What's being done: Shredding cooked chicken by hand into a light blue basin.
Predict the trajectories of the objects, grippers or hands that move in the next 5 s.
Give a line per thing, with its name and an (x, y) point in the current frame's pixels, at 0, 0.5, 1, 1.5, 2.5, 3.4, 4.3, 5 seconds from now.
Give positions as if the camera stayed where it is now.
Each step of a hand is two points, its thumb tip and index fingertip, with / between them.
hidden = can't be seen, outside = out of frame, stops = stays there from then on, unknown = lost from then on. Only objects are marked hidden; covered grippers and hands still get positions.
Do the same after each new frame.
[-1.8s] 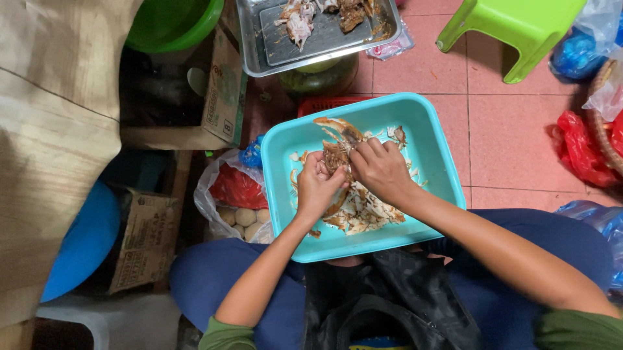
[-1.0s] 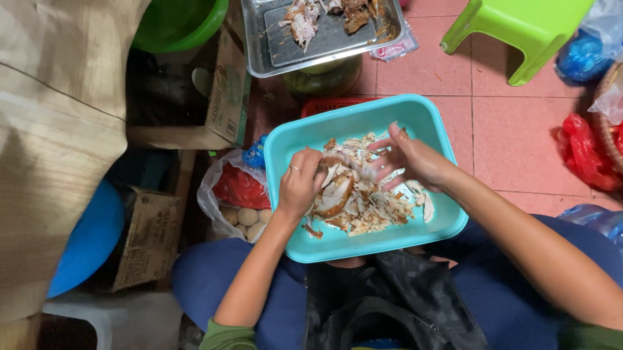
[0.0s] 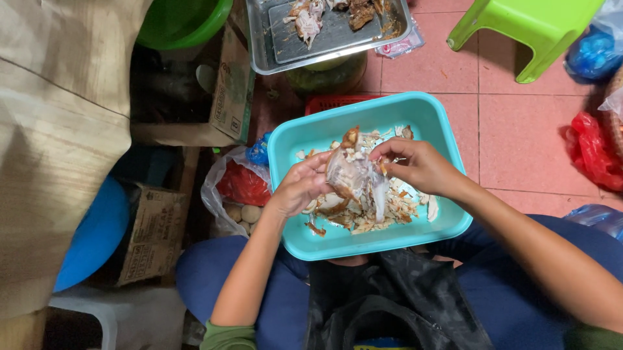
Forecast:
bony cooked chicken piece: (350, 172) (351, 179) (355, 186) (357, 189) (362, 190) (339, 159) (360, 160) (353, 165)
left hand: (325, 178)/(337, 153) (346, 175)/(348, 162) (341, 172)/(344, 164) (345, 173)/(351, 168) (343, 170)/(349, 168) (311, 154)/(313, 151) (363, 190)/(364, 189) (359, 192)/(360, 191)
right hand: (384, 168)/(373, 158) (365, 176)/(357, 166) (384, 147)/(381, 142) (368, 165)/(361, 152) (371, 155)/(367, 152) (373, 160)/(372, 146) (409, 134)/(404, 128) (377, 156)/(374, 146)

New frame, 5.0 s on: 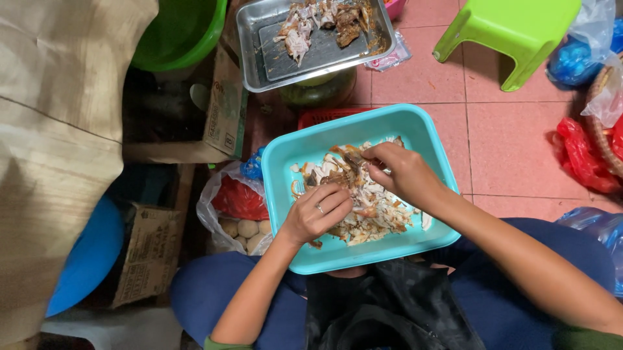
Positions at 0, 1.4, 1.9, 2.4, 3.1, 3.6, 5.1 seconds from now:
bony cooked chicken piece: (346, 175) (351, 181) (353, 180) (348, 184) (325, 174) (295, 188) (330, 177)
left hand: (352, 202)/(354, 201) (361, 211)/(360, 212) (366, 217)/(366, 215) (338, 195)/(341, 204) (306, 168)/(308, 162) (287, 175)/(286, 162) (312, 169)/(318, 162)
right hand: (369, 165)/(366, 155) (375, 172)/(372, 169) (373, 178)/(386, 176) (390, 168)/(370, 150) (365, 180)/(360, 180) (406, 184)/(405, 188) (361, 196)/(364, 193)

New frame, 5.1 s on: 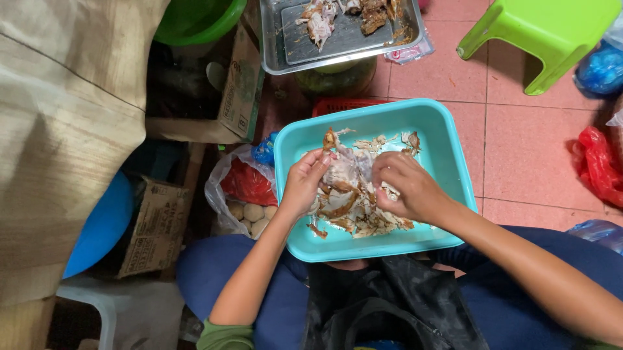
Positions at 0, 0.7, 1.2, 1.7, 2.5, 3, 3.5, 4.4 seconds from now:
bony cooked chicken piece: (341, 167) (360, 176) (365, 180) (360, 177) (362, 179) (361, 184) (365, 181) (359, 171)
left hand: (324, 158)/(330, 151) (356, 182)/(354, 168) (359, 184)/(358, 171) (353, 173)/(348, 166) (356, 183)/(357, 173) (353, 196)/(354, 187) (356, 187)/(360, 181) (361, 180)/(364, 175)
right hand: (372, 189)/(376, 186) (366, 192)/(368, 180) (369, 191)/(376, 191) (368, 180)/(369, 179) (365, 174)/(365, 168) (368, 190)/(367, 190) (372, 168)/(367, 175) (373, 165)/(370, 161)

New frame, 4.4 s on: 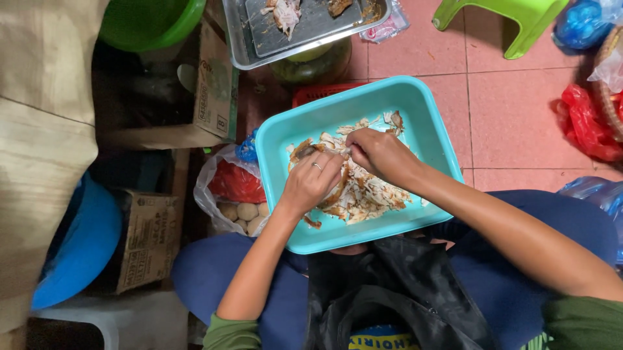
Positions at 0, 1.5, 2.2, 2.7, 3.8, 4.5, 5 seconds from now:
bony cooked chicken piece: (329, 154) (275, 12) stops
small strip of white chicken meat: (435, 195) (435, 195) (435, 195) (435, 195) (376, 179) (341, 160) (340, 157)
left hand: (341, 164)/(343, 159) (309, 133)/(304, 116) (375, 166)/(375, 150) (362, 163)/(356, 154) (350, 183)/(343, 173) (346, 169)/(340, 167) (345, 167)/(343, 162)
right hand: (354, 148)/(351, 145) (424, 138)/(424, 141) (426, 172)/(425, 159) (366, 160)/(365, 158) (386, 181)/(391, 179) (352, 173)/(355, 169) (357, 160)/(352, 157)

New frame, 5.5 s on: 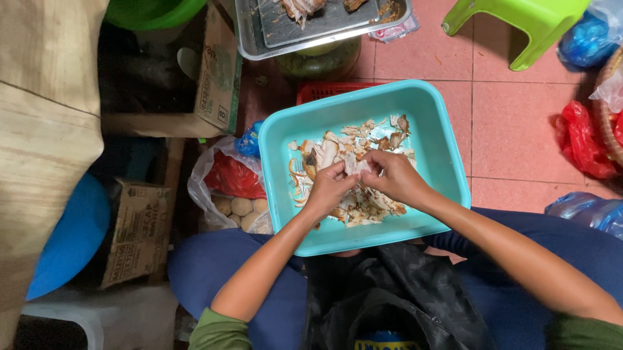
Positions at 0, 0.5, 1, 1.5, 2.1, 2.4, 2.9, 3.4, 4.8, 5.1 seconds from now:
small strip of white chicken meat: (356, 166) (365, 171) (368, 155) hidden hidden hidden hidden hidden hidden hidden
left hand: (362, 179)/(358, 172) (366, 181)/(370, 175) (367, 163)/(362, 153) (374, 178)/(380, 164) (367, 179)/(367, 159) (368, 173)/(363, 159) (363, 175)/(362, 163) (370, 157)/(366, 152) (294, 131)/(295, 125) (291, 131)/(294, 124)
right hand: (363, 176)/(365, 171) (376, 164)/(370, 165) (369, 162)/(369, 157) (414, 185)/(417, 187) (381, 177)/(372, 157) (374, 171)/(374, 153) (406, 140)/(404, 132) (372, 161)/(369, 146) (341, 187)/(339, 184) (342, 163)/(342, 162)

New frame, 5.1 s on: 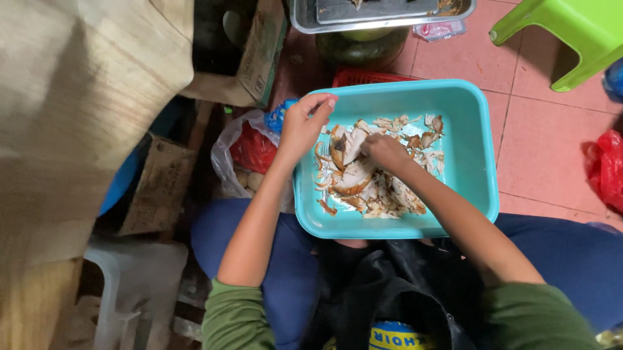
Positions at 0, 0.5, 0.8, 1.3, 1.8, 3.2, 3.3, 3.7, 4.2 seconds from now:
chunk of white chicken breast: (349, 146) (346, 155) (348, 151) (343, 155) (350, 151) (407, 118) (410, 120) (403, 129) (400, 127)
left hand: (331, 105)/(334, 99) (322, 107)/(324, 101) (324, 107)/(326, 102) (331, 112)/(333, 104) (339, 142)/(338, 127) (395, 145)/(383, 117) (395, 146)/(384, 120) (399, 158)/(393, 138) (390, 153)/(387, 145)
right hand: (366, 151)/(366, 149) (359, 149)/(355, 144) (356, 141)/(349, 133) (354, 156)/(348, 152) (357, 148)/(352, 144) (408, 151)/(410, 137) (404, 151)/(407, 138) (401, 152)/(401, 145) (417, 143)/(414, 136)

